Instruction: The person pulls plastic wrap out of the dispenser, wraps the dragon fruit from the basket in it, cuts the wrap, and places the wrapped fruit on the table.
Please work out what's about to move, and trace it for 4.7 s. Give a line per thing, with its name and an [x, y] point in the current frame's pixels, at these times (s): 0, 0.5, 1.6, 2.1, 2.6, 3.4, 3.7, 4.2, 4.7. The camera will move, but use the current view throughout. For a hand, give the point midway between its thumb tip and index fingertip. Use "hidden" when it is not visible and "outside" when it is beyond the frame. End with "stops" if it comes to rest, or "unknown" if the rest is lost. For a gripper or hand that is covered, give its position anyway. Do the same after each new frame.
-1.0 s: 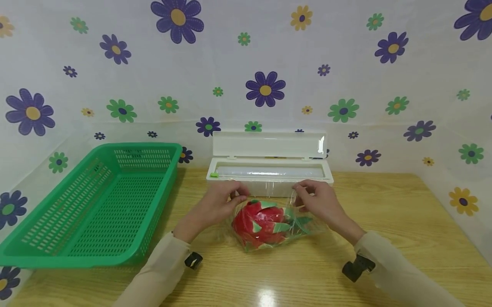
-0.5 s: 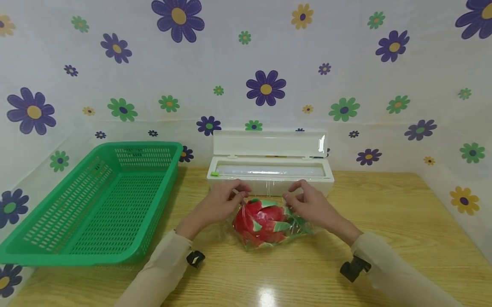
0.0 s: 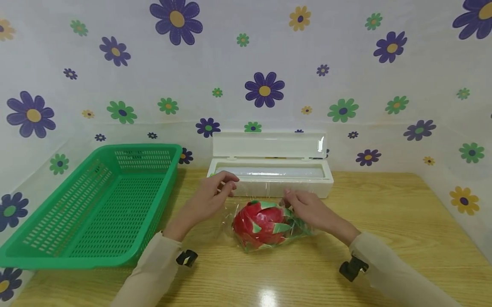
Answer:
left hand: [230, 183] [236, 202] [236, 187] [235, 187] [243, 185] [239, 204] [244, 210] [242, 214] [240, 208]
right hand: [273, 194] [269, 195] [269, 188] [274, 184] [268, 192] [274, 192] [269, 206] [269, 208] [266, 202]

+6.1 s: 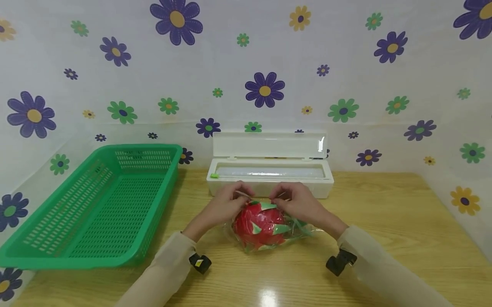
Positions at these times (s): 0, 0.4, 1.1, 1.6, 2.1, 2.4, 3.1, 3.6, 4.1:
left hand: [243, 194] [235, 182] [220, 175] [218, 176] [217, 175] [216, 176] [213, 173] stops
right hand: [264, 198] [264, 189] [287, 174] [295, 180] [282, 175] [257, 174] [225, 176] [221, 177] [221, 178]

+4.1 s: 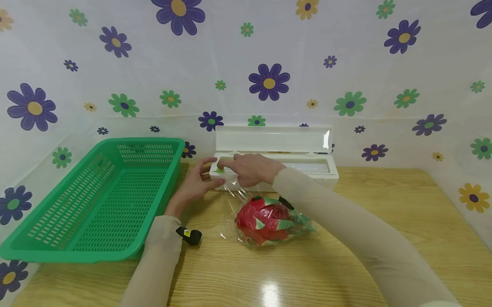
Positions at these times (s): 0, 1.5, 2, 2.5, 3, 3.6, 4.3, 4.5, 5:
small green slide cutter: [221, 169] [225, 170] [227, 170] [227, 170] [227, 170] [228, 171] [232, 170] stops

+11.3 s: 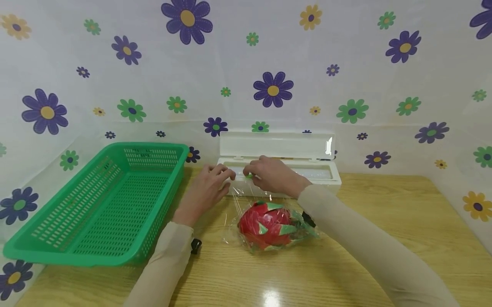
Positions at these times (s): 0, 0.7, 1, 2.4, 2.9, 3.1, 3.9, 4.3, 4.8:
small green slide cutter: [249, 176] [251, 176] [252, 176] [259, 176] [262, 176] [263, 177] [266, 178] stops
right hand: [241, 177] [245, 177] [246, 177] [253, 177] [256, 178] [256, 178] [259, 178] stops

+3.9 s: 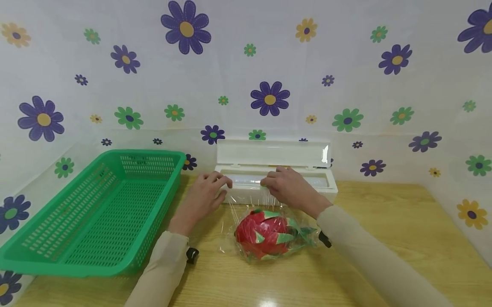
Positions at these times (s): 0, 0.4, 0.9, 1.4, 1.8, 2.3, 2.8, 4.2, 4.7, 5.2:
small green slide cutter: [263, 185] [265, 185] [267, 185] [268, 185] [269, 185] [270, 185] [272, 185] stops
right hand: [256, 185] [257, 185] [259, 185] [261, 185] [261, 185] [262, 186] [264, 185] stops

